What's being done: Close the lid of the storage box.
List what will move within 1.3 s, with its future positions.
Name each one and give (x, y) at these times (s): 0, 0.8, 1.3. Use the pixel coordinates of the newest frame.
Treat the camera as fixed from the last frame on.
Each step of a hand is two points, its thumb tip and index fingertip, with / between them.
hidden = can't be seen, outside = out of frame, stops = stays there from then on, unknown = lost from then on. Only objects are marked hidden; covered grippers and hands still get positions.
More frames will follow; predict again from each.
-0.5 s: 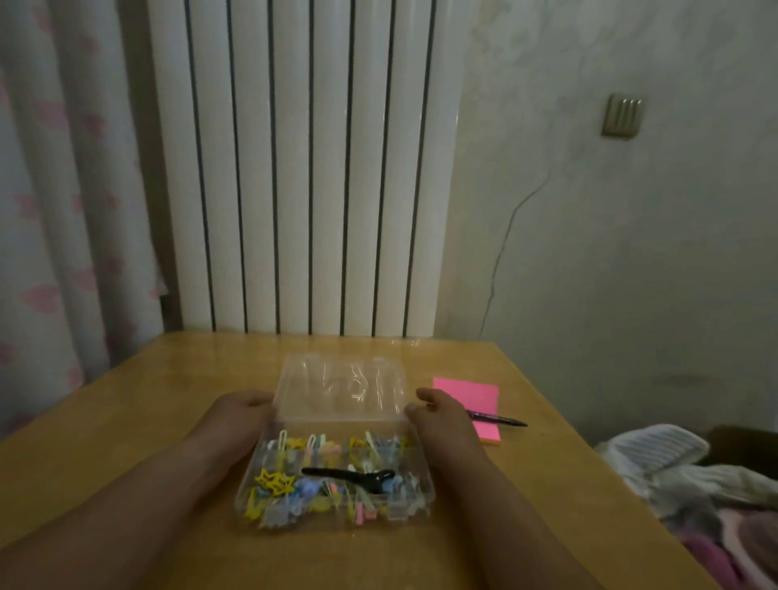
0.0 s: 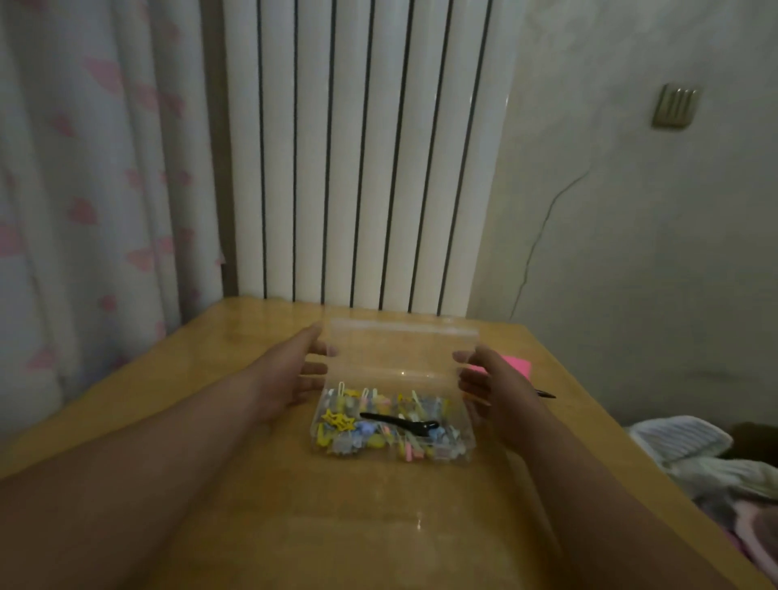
clear plastic storage box with hinged lid: (393, 408) (391, 416) (303, 404)
left hand: (321, 330)/(339, 360) (376, 447)/(349, 400) (275, 422)/(263, 386)
right hand: (466, 354)/(452, 364) (418, 451)/(436, 407) (312, 440)/(347, 400)

